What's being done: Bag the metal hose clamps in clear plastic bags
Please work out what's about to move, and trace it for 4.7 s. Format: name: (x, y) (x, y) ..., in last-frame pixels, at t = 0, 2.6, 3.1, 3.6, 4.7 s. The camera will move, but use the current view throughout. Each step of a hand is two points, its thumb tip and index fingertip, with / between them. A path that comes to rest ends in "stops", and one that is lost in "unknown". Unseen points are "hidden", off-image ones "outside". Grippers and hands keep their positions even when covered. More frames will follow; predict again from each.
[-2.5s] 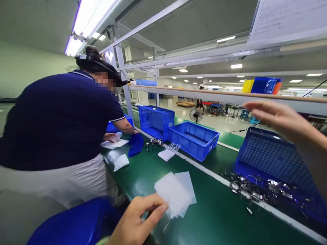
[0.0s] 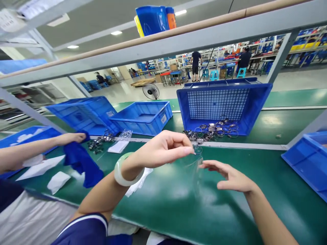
clear plastic bag: (195, 170) (233, 153) (228, 139) (225, 133) (237, 145)
right hand: (219, 187)/(204, 163) (244, 152)/(245, 152) (239, 149)/(238, 148) (247, 140)/(244, 138) (243, 149)/(243, 150)

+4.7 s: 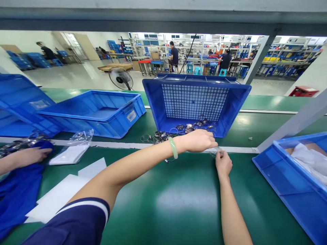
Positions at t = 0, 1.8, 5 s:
clear plastic bag: (214, 150) (205, 156) (205, 156)
left hand: (212, 147)/(210, 148) (182, 163)/(188, 144) outside/(91, 235)
right hand: (219, 153)/(219, 153) (199, 156)/(198, 154) (172, 190)/(176, 179)

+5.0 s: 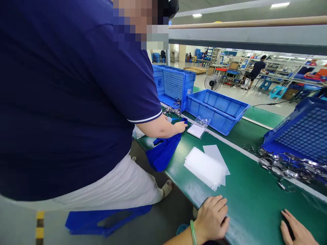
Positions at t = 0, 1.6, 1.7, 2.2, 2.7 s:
bunch of metal hose clamps: hidden (261, 163) (265, 167) (266, 176) (274, 184)
left hand: (230, 220)/(229, 209) (263, 165)/(258, 167) (265, 169)/(259, 171) (270, 179)/(262, 171) (274, 186)/(269, 178)
right hand: (281, 223)/(281, 214) (267, 197)/(262, 193) (273, 191)/(265, 186) (290, 196)/(284, 189) (293, 192)/(286, 194)

